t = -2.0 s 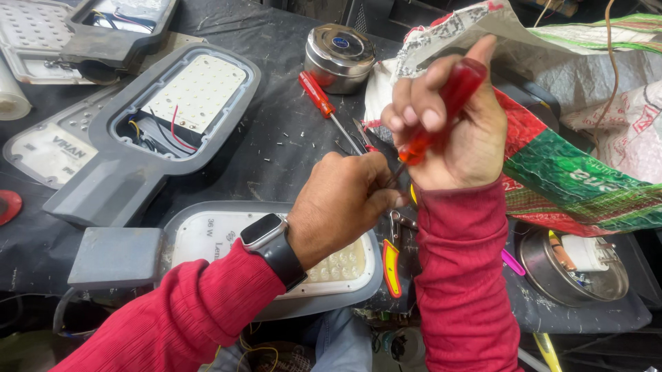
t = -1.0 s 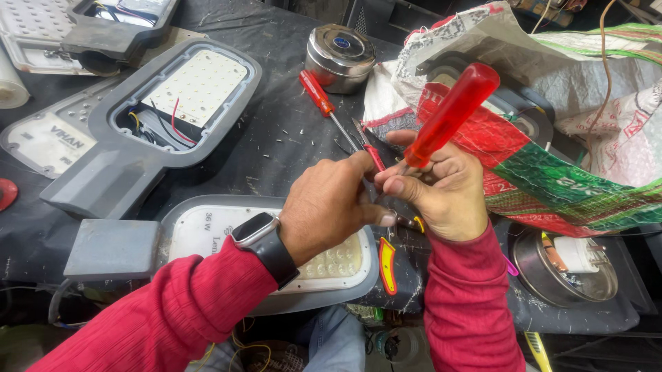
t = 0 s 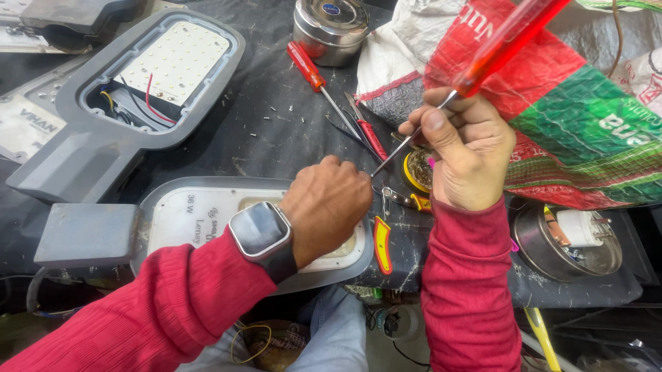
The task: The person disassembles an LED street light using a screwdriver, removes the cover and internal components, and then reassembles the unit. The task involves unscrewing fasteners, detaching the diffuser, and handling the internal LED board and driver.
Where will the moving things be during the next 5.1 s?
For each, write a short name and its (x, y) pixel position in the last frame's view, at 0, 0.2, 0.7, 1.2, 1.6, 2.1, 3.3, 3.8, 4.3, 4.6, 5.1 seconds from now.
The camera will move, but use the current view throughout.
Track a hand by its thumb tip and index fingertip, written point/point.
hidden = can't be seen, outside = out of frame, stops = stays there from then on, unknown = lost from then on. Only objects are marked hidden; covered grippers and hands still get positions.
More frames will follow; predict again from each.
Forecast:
large red-handled screwdriver: (474, 79) (483, 80) (490, 83) (425, 95) (414, 106) (395, 116) (393, 86) (405, 100) (414, 104) (416, 106) (508, 78)
left hand: (345, 201)/(346, 196) (353, 202)/(343, 196) (323, 125)/(303, 136) (326, 169)/(319, 170) (335, 186)/(321, 182) (341, 191)/(327, 188) (355, 179)/(345, 168) (328, 201)/(326, 192) (320, 199)/(323, 194) (322, 201)/(323, 196) (335, 196)/(328, 190)
right hand: (432, 114)/(433, 98) (440, 109)/(442, 95) (438, 111)/(442, 100) (377, 131)/(384, 123) (365, 146)/(373, 132) outside/(465, 34) (365, 149)/(364, 89) (360, 155)/(365, 130) (374, 150)/(375, 127) (374, 153)/(374, 133) (447, 107)/(454, 92)

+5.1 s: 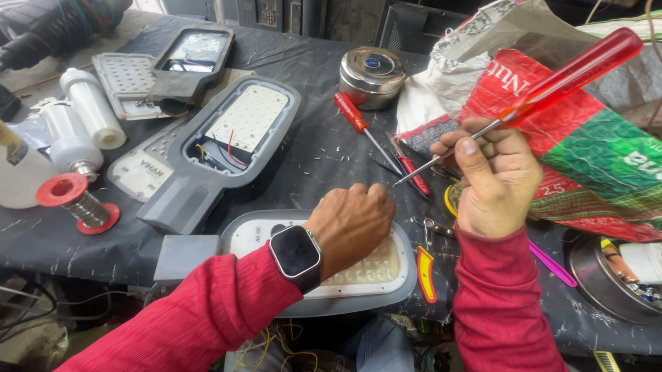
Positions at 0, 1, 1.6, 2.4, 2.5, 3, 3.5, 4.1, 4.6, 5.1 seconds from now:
large red-handled screwdriver: (517, 114) (420, 136) (385, 135) (359, 130) (360, 144) (384, 140) (369, 136) (390, 134) (383, 129) (464, 79)
left hand: (374, 221)/(368, 216) (308, 182)/(287, 187) (330, 219)/(324, 211) (329, 201)/(343, 189) (326, 206)/(342, 192) (345, 217)/(318, 198) (344, 220)/(322, 155) (318, 220)/(320, 218) (312, 225)/(317, 221) (337, 222)/(326, 216)
right hand: (466, 140)/(471, 128) (375, 173)/(388, 157) (342, 178)/(350, 162) (426, 33)/(363, 86) (415, 27)/(359, 98) (349, 177)/(357, 143) (341, 182)/(342, 154) (344, 182)/(350, 161) (355, 169)/(359, 147) (429, 118)/(432, 98)

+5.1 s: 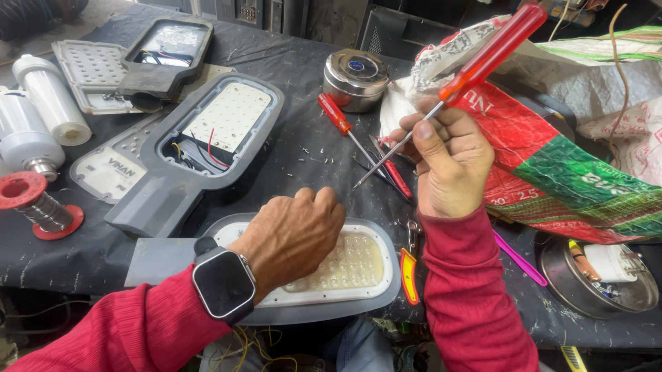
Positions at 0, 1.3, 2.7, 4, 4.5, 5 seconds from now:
large red-handled screwdriver: (457, 89) (338, 136) (293, 121) (318, 132) (320, 135) (330, 136)
left hand: (328, 227)/(317, 221) (267, 224)/(265, 220) (274, 201)/(283, 192) (301, 210)/(272, 194) (291, 219)/(268, 204) (274, 231)/(258, 220)
right hand: (423, 126)/(425, 106) (291, 186)/(315, 152) (361, 43)/(304, 40) (278, 170)/(293, 123) (277, 191)/(283, 160) (281, 182)/(288, 153)

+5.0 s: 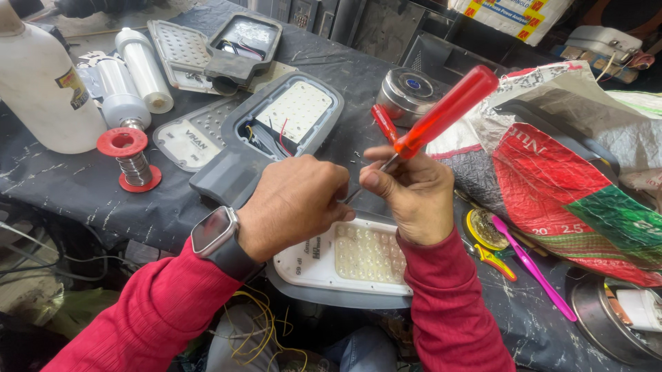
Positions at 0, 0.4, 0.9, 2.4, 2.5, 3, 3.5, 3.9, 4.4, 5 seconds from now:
large red-handled screwdriver: (416, 139) (418, 128) (524, 142) (446, 161) (443, 158) (445, 168) (442, 162) (434, 161) (436, 162) (430, 161)
white diffuser cover with clear lenses: (350, 254) (350, 254) (350, 254) (390, 230) (388, 221) (360, 174) (349, 110) (313, 82) (325, 98) (321, 111)
left hand: (347, 216)/(333, 203) (323, 221)/(328, 209) (338, 185)/(312, 197) (394, 268)/(389, 192) (390, 259)/(380, 184) (364, 176)/(351, 136) (339, 80)/(376, 92) (317, 79)/(324, 66) (316, 98)/(307, 64) (336, 170)/(341, 152)
right hand: (363, 173)/(370, 148) (373, 169)/(376, 151) (471, 159)/(473, 146) (468, 171)/(439, 172) (492, 166)/(444, 168) (482, 165)/(440, 173) (470, 167)/(434, 175) (454, 169)/(429, 175) (448, 173)/(431, 179) (426, 185)/(427, 175)

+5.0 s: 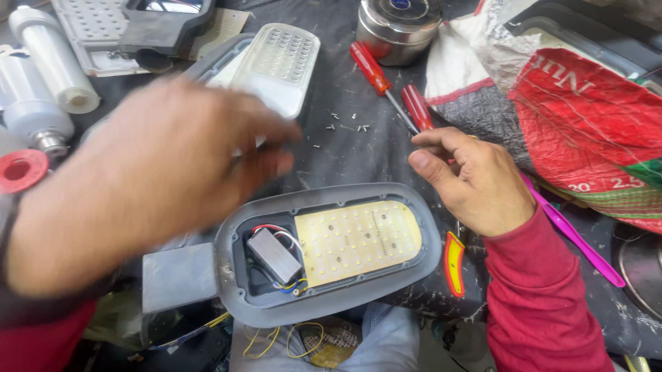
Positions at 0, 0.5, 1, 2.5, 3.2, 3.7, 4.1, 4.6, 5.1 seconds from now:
grey street light housing with yellowish LED board: (310, 254) (329, 251) (324, 258) (312, 270) (307, 270) (305, 264) (300, 266) (288, 284) (279, 285)
left hand: (273, 167)/(279, 138) (303, 292)/(291, 248) (262, 299)/(276, 250) (273, 277)/(274, 259) (283, 270)/(279, 262) (279, 273)/(275, 256) (274, 284)/(275, 262) (271, 281)/(264, 271) (274, 274)/(268, 270)
right hand: (415, 158)/(421, 139) (399, 187)/(399, 169) (415, 185)/(408, 179) (406, 184)/(403, 179) outside outside/(618, 370) (585, 311)/(535, 317) (544, 298)/(524, 321) (559, 304)/(540, 324)

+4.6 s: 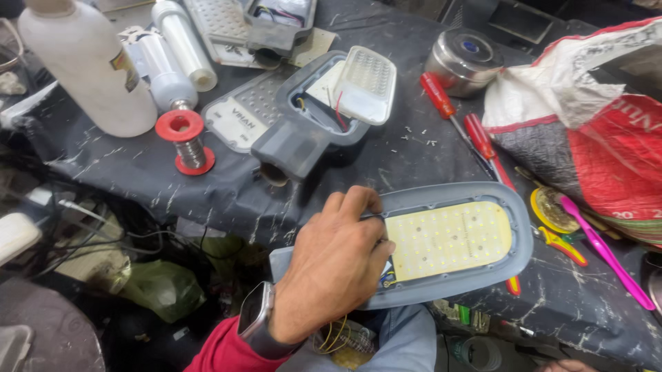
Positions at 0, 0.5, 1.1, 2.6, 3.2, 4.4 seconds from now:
grey street light housing with yellowish LED board: (419, 248) (411, 249) (397, 249) (404, 248) (402, 249) (401, 254)
yellow soldering iron: outside outside outside (549, 292) (531, 275) (535, 287)
left hand: (387, 250)/(376, 243) (386, 246)/(376, 244) (373, 245)/(365, 245) (376, 242)/(370, 223) (370, 245)/(368, 229) (366, 243)/(364, 242)
right hand: (554, 321)/(533, 342) (569, 326)/(550, 344) outside/(558, 364) (554, 284)/(574, 279) (519, 261)/(550, 257) (519, 279)/(542, 272)

